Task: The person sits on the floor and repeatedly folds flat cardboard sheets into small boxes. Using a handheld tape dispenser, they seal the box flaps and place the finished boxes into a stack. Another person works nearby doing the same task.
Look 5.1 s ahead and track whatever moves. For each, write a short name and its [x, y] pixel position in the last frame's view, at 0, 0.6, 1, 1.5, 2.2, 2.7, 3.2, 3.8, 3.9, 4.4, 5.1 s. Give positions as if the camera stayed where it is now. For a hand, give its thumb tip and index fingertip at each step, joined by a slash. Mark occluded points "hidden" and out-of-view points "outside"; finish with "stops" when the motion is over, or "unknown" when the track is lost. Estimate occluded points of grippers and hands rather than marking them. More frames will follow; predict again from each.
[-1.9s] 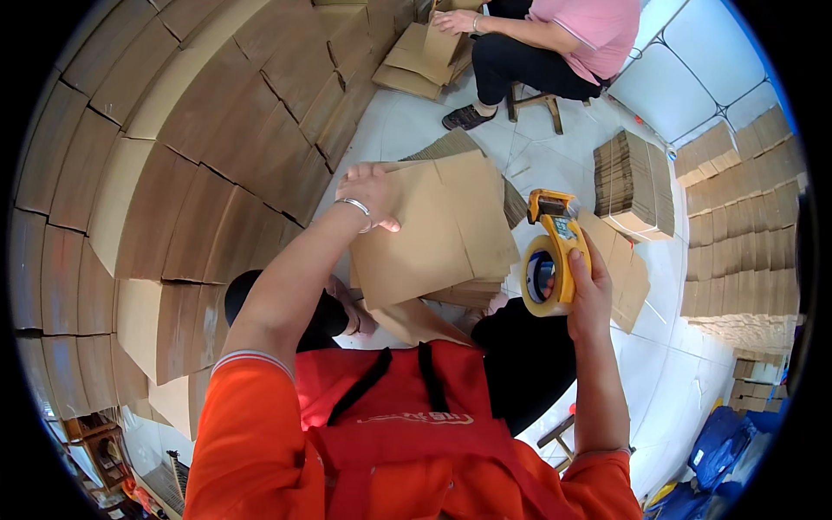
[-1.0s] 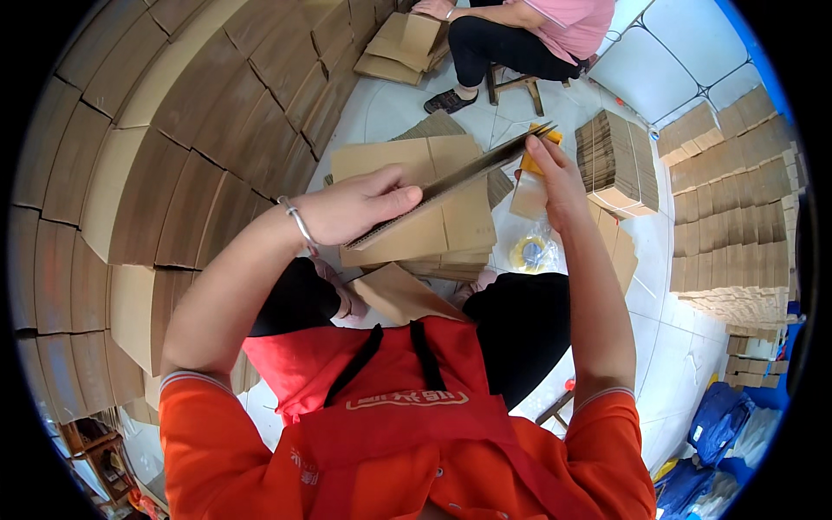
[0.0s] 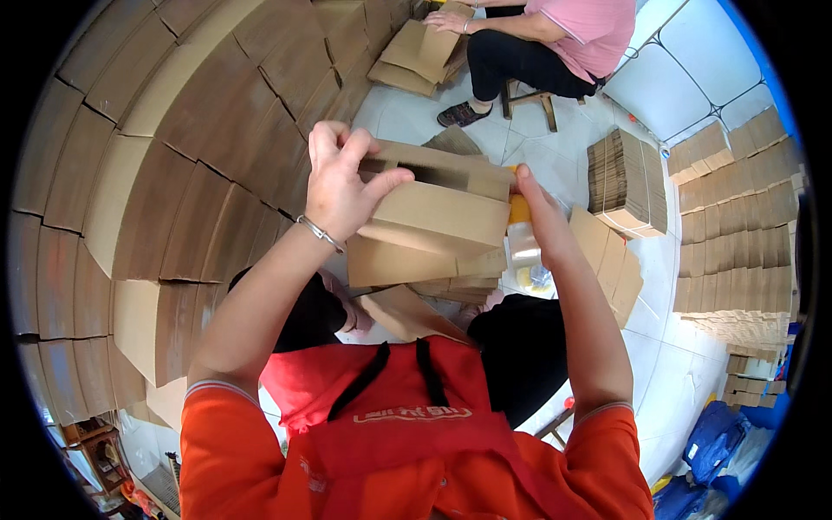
yellow tape dispenser: [520, 214] [559, 153] [499, 187] [447, 185] [409, 164] [405, 160] [403, 160] [458, 169] [531, 196] [565, 221] [503, 215]
small brown cardboard box: [435, 201] [433, 202] [417, 217] [417, 217] [417, 217] [415, 213] [439, 213] [423, 200] [426, 194] [454, 205] [411, 207]
left hand: [399, 178]/[374, 144] [408, 179]/[389, 144] [399, 149]/[382, 136] [302, 149]/[329, 144] [297, 146]/[302, 153] [370, 162]/[371, 168] [378, 216]/[379, 199] [374, 221]/[386, 139] [374, 222]/[387, 139] [461, 250]/[508, 168] [442, 242]/[469, 221]
right hand: [513, 173]/[505, 185] [580, 169]/[573, 145] [548, 197]/[520, 161] [466, 209]/[445, 170] [431, 167]/[425, 139] [414, 148]/[420, 139] [408, 151]/[418, 144] [475, 167]/[476, 169] [556, 198]/[537, 174] [589, 236]/[570, 202] [503, 232]/[503, 202]

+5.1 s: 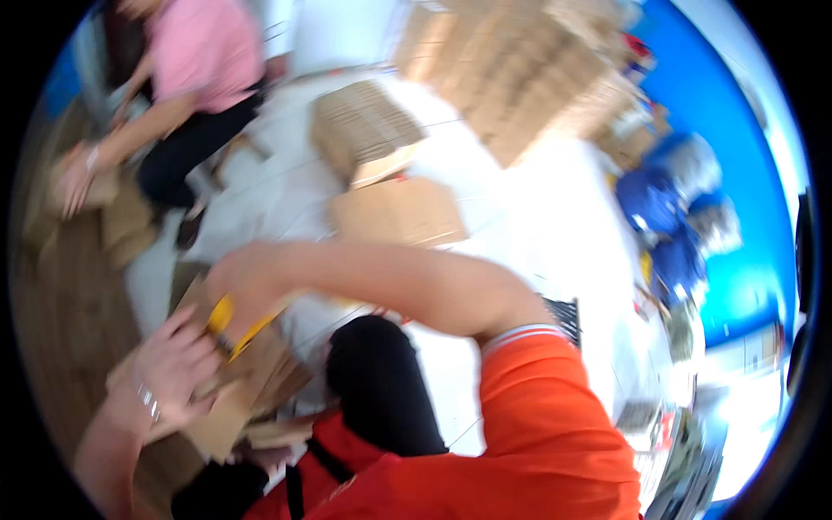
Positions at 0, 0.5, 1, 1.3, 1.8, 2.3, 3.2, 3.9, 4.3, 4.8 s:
yellow tape dispenser: [237, 325] [264, 314] [314, 315] [292, 311] [282, 343] [286, 317] [305, 323] [299, 320] [286, 352] [308, 254]
small brown cardboard box: [182, 383] [185, 398] [168, 452] hidden hidden hidden hidden hidden hidden hidden
small brown cardboard box: [214, 414] [214, 414] [214, 414] [214, 414] [214, 414] [208, 375] [232, 355] [234, 356] [213, 370] [135, 399]
left hand: [213, 395]/[210, 367] [217, 418]/[203, 349] unknown
right hand: [242, 344]/[233, 309] [280, 342]/[278, 303] [327, 328]/[318, 286] [301, 314]/[285, 286] [291, 348]/[272, 315] [305, 280]/[297, 293] [317, 299]/[302, 283] [303, 310]/[293, 294] [289, 346]/[279, 331] [325, 223]/[316, 207]

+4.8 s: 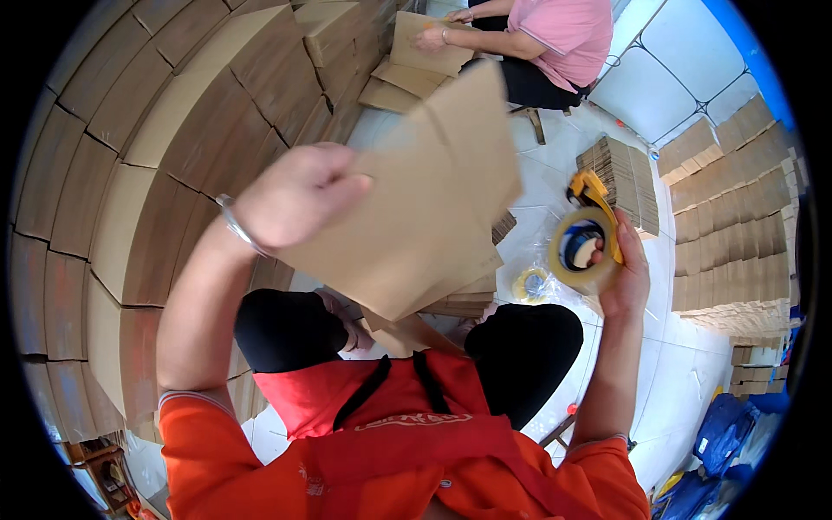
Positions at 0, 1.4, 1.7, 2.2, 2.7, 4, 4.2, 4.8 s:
yellow tape dispenser: [586, 234] [540, 221] [528, 227] [565, 221] [528, 241] [414, 222] stops
small brown cardboard box: [403, 201] [454, 250] [446, 239] [449, 247] [439, 244] [449, 260] [457, 259] [438, 256]
left hand: [362, 185]/[336, 192] [439, 285]/[431, 212] [429, 234]/[390, 181] [429, 228]/[417, 192] [415, 202]/[411, 186] [390, 225]/[388, 206] [394, 229]/[400, 213] [393, 268]/[402, 184]
right hand: [618, 227]/[611, 211] [502, 254]/[521, 226] [520, 229]/[521, 226] [580, 217]/[587, 197] [573, 261]/[551, 226] [419, 219]/[429, 206] stops

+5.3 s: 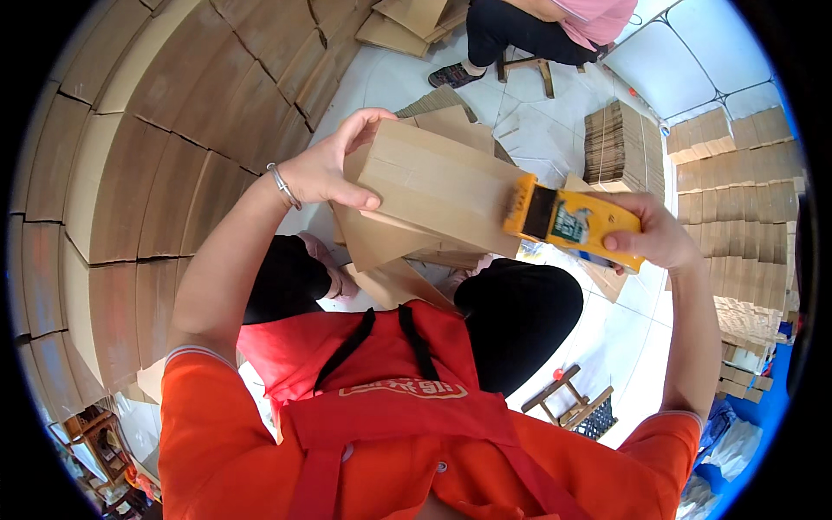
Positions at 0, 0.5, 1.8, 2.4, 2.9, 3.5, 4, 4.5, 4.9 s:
yellow tape dispenser: [575, 224] [572, 233] [571, 227] [540, 191] [527, 209] [529, 217] [560, 208] [526, 172] [537, 163]
small brown cardboard box: [439, 186] [474, 203] [398, 166] [70, 441] [141, 382] [97, 317] stops
small brown cardboard box: [390, 237] [390, 237] [390, 237] [390, 237] [390, 237] [405, 180] [416, 198] [454, 178] [429, 177]
left hand: [376, 207]/[394, 120] [472, 257]/[543, 190] [351, 208]/[388, 112] unknown
right hand: [602, 240]/[577, 202] [599, 255]/[578, 215] [582, 241]/[584, 218] [553, 200]/[548, 176] [541, 219]/[537, 189] [577, 210]/[566, 184] [574, 196]/[559, 182] [518, 147]/[512, 145] [514, 187]/[515, 165]

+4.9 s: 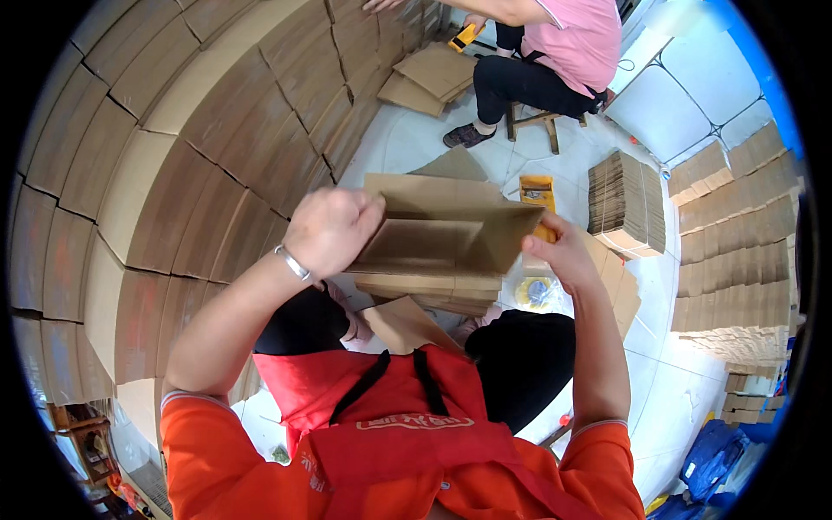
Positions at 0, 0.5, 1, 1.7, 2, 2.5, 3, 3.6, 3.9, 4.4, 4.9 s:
yellow tape dispenser: [538, 214] [520, 220] [519, 225] [501, 231] [493, 233] [382, 200] [392, 199] [493, 228] [572, 282] [533, 267] [544, 280]
small brown cardboard box: [445, 227] [446, 220] [443, 234] [422, 243] [422, 243] [438, 254] [437, 246] [424, 230] [425, 234] [414, 231] [425, 208]
left hand: [382, 207]/[364, 226] [427, 251]/[405, 163] [419, 210]/[404, 175] [408, 182]/[406, 174] [424, 196]/[434, 201] [352, 212]/[349, 210] [368, 243]/[374, 190] [368, 256]/[386, 173] [365, 255]/[385, 173] [453, 290]/[484, 272] [467, 308]/[500, 271]
right hand: [518, 236]/[519, 217] [483, 229]/[499, 221] [494, 229]/[499, 221] [537, 253]/[525, 215] [533, 260]/[521, 220] [381, 195]/[402, 185] [395, 202]/[413, 186] [523, 234]/[517, 220] [587, 288]/[579, 268] [533, 270]/[533, 251] [550, 291]/[558, 270]

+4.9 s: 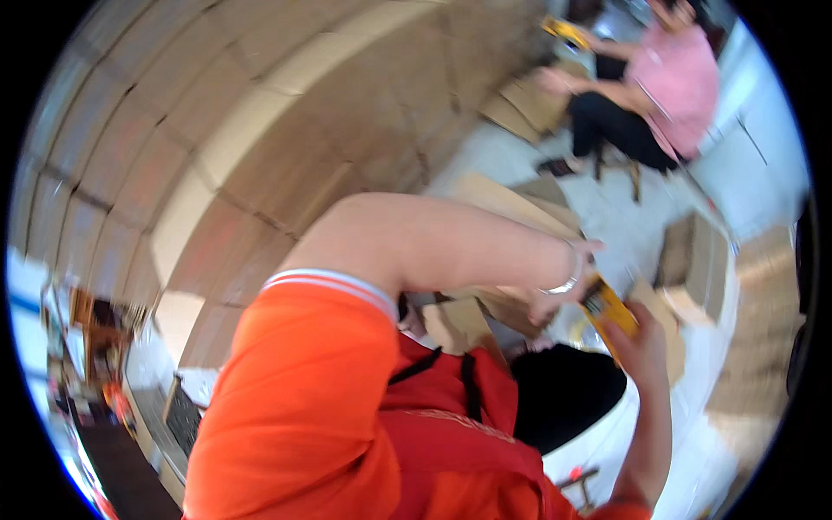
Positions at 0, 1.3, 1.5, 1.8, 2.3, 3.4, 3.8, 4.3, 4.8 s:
yellow tape dispenser: [608, 316] [592, 323] [588, 307] [598, 310] [608, 307] [578, 275] [579, 276] [574, 278] [634, 268]
small brown cardboard box: [520, 221] [273, 134] stops
small brown cardboard box: [494, 273] [494, 273] [494, 273] [513, 247] [514, 250] [506, 267] [500, 269] [493, 272] [518, 209]
left hand: [533, 321]/[571, 298] [204, 316]/[156, 300] [285, 302]/[249, 267] [478, 244]/[482, 199] [482, 234]/[481, 191] [479, 254]/[471, 218] [480, 253]/[464, 212] [472, 247]/[452, 239] [508, 206]/[488, 200]
right hand: [611, 326]/[623, 310] [603, 329]/[612, 304] [610, 309]/[611, 297] [634, 308]/[620, 306] [637, 308]/[636, 297] [546, 291]/[564, 270] [544, 288]/[560, 268] [536, 288]/[551, 269] [604, 261]/[617, 258]

